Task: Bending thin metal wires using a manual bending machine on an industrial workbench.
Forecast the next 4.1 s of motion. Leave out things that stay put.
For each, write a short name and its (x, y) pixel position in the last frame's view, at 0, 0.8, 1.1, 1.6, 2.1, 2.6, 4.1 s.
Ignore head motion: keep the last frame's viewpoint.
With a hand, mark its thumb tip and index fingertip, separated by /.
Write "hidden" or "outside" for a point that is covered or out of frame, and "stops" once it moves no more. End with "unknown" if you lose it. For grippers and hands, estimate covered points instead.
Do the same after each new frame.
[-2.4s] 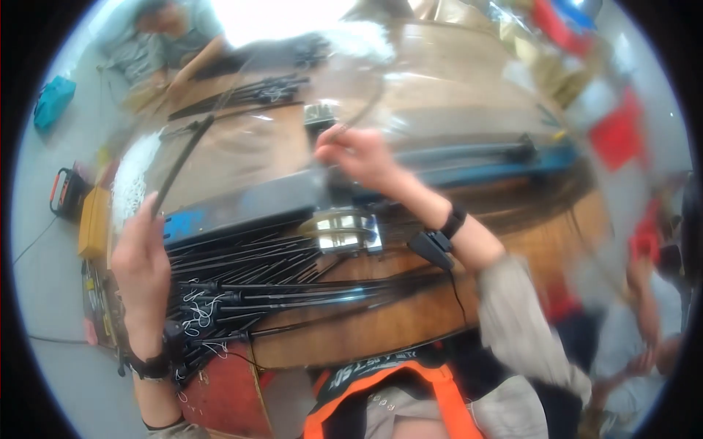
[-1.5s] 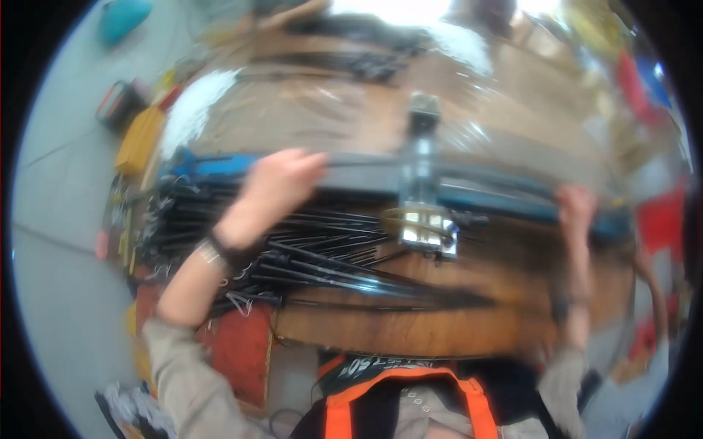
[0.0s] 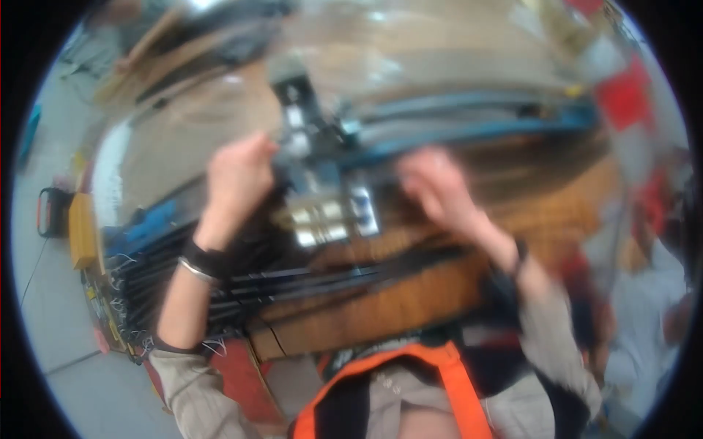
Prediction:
black metal shaft with end fitting: hidden (290, 281) (279, 280) (132, 112) (135, 214) (181, 196) (202, 176)
long thin coiled wire spring: hidden (501, 237) (501, 216) outside (209, 103) (389, 110) hidden
left hand: (264, 142)/(264, 142) (386, 269)/(394, 243) (388, 262)/(406, 239) (103, 225)/(89, 195) (134, 240)/(124, 214) (216, 177)/(225, 161) (258, 150)/(256, 155)
right hand: (403, 180)/(401, 165) (440, 251)/(447, 236) (507, 214)/(510, 197) (334, 111)/(330, 104) (245, 145)/(253, 141) (498, 95)/(495, 93) (407, 177)/(398, 165)

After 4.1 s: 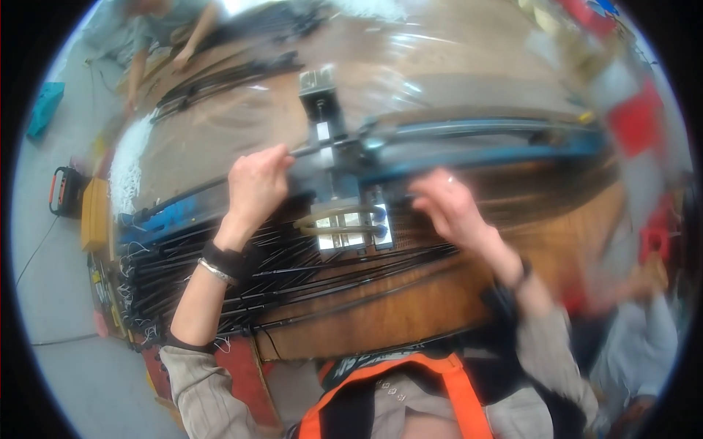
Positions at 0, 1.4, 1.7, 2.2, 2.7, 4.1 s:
black metal shaft with end fitting: hidden (216, 87) (139, 171) (150, 212) (163, 216) (224, 180)
long thin coiled wire spring: hidden (465, 81) (357, 56) (243, 110) (420, 130) hidden
left hand: (285, 158)/(282, 163) (145, 188)/(152, 151) (125, 235)/(120, 210) (151, 231)/(145, 207) (275, 160)/(275, 157) (288, 155)/(281, 162)
right hand: (422, 196)/(415, 184) (465, 162)/(463, 156) (312, 131)/(313, 122) (298, 148)/(301, 146) (521, 123)/(516, 120) (434, 191)/(426, 178)

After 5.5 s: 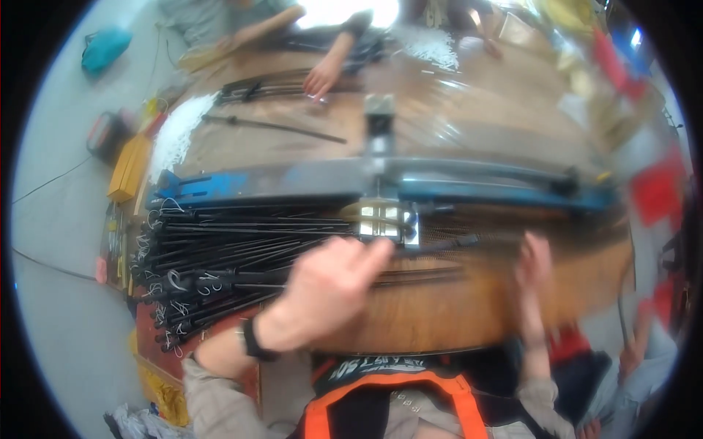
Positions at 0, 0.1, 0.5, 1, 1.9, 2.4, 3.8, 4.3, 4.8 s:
black metal shaft with end fitting: (330, 263) (287, 194) (202, 144) (218, 169) (269, 168) (281, 165) hidden hidden hidden
black metal shaft with end fitting: hidden hidden hidden hidden hidden hidden (297, 157) (202, 176) (238, 180)
long thin coiled wire spring: (500, 238) (513, 205) (393, 80) (345, 92) (470, 169) hidden hidden hidden hidden
long thin coiled wire spring: hidden hidden hidden hidden hidden hidden (490, 127) (385, 84) (416, 153)
left hand: (356, 263)/(376, 243) (288, 210)/(309, 183) (180, 180)/(179, 162) (211, 183)/(210, 167) (353, 165)/(341, 167) (342, 160)/(335, 165) (280, 180)/(294, 159) (192, 192)/(195, 169) (246, 183)/(253, 170)
right hand: (516, 246)/(518, 237) (524, 233)/(524, 224) (369, 149)/(369, 144) (393, 149)/(394, 152) (540, 181)/(541, 175) (472, 231)/(471, 216) (521, 219)/(518, 211) (359, 151)/(360, 148) (512, 169)/(510, 169)

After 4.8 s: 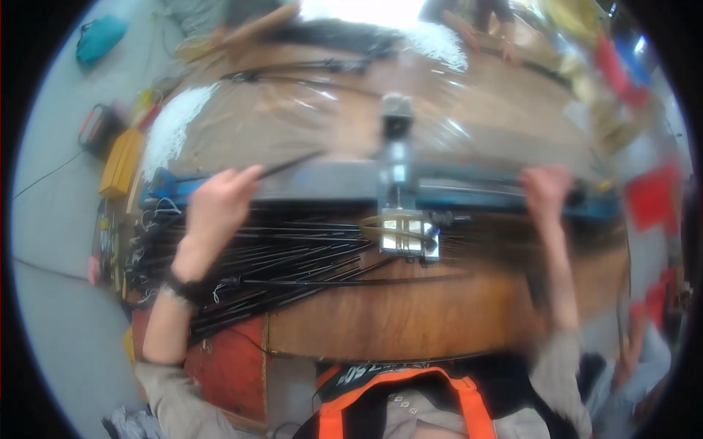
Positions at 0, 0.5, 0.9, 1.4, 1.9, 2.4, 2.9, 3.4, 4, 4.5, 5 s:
black metal shaft with end fitting: (247, 178) (276, 166) (279, 162) (293, 165) (290, 158) hidden hidden hidden hidden hidden hidden
black metal shaft with end fitting: (346, 283) (346, 283) (346, 283) (346, 283) (346, 283) (329, 282) (255, 84) (203, 162) (261, 176) (275, 164) (278, 164)
long thin coiled wire spring: (439, 159) (481, 170) (483, 172) hidden hidden hidden hidden hidden hidden hidden hidden
long thin coiled wire spring: hidden hidden hidden hidden hidden (504, 269) (497, 127) (406, 83) (443, 157) (481, 175) (473, 176)
left hand: (256, 182)/(263, 168) (370, 167)/(359, 168) (376, 164)/(363, 168) (362, 162)/(353, 165) (373, 158)/(366, 161) (384, 288)/(392, 280) (232, 142)/(253, 106) (190, 189)/(193, 165) (257, 184)/(267, 170) (366, 168)/(362, 165) (370, 164)/(363, 165)
right hand: (527, 179)/(525, 179) (553, 187)/(553, 186) (542, 192)/(542, 182) (478, 230)/(480, 213) (471, 245)/(468, 236) (462, 279)/(463, 273) (492, 205)/(489, 196) (381, 145)/(376, 135) (526, 178)/(526, 177) (546, 185)/(548, 186) (520, 194)/(521, 177)

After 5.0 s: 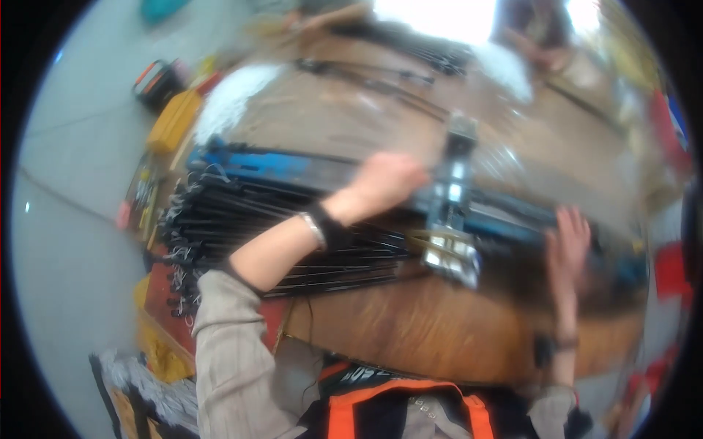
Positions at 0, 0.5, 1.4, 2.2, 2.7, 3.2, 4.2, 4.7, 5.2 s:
black metal shaft with end fitting: hidden hidden (343, 283) (376, 315) (523, 243) (515, 239) (328, 130) (290, 160) (340, 161)
long thin coiled wire spring: hidden hidden (533, 287) (527, 329) (550, 273) (538, 262) (551, 150) (403, 130) (515, 206)
left hand: (422, 177)/(415, 177) (416, 176)/(408, 176) (393, 285)/(394, 278) (422, 323)/(420, 318) (494, 238)/(514, 227) (485, 226)/(508, 221) (302, 144)/(311, 121) (282, 168)/(287, 148) (392, 172)/(400, 166)
right hand: (556, 234)/(560, 217) (497, 260)/(506, 242) (476, 301)/(475, 293) (460, 321)/(460, 309) (546, 277)/(561, 261) (541, 252)/(555, 240) (470, 178)/(471, 171) (416, 169)/(420, 168) (588, 232)/(587, 231)

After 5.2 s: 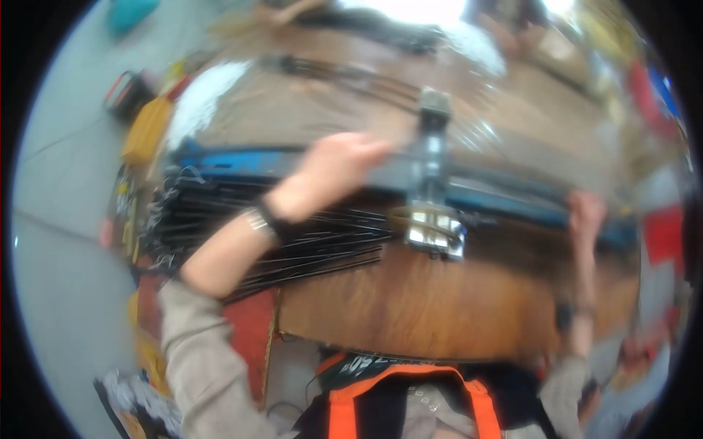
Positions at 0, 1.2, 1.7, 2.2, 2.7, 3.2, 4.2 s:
black metal shaft with end fitting: (308, 149) (321, 149) (329, 146) (301, 118) stops
black metal shaft with end fitting: hidden hidden hidden (290, 211) (307, 239) (311, 243) (287, 226)
long thin coiled wire spring: hidden hidden hidden hidden (506, 281) (510, 281) (473, 282)
left hand: (364, 156)/(371, 149) (390, 156)/(389, 157) (393, 151)/(391, 152) (326, 216)/(326, 215) (370, 267)/(376, 261) (383, 270)/(388, 264) (364, 258)/(370, 251)
right hand: (571, 198)/(570, 197) (508, 232)/(511, 216) (472, 233)/(477, 220) (455, 270)/(453, 263) (444, 267)/(440, 265) (450, 279)/(450, 269) (426, 284)/(399, 255)

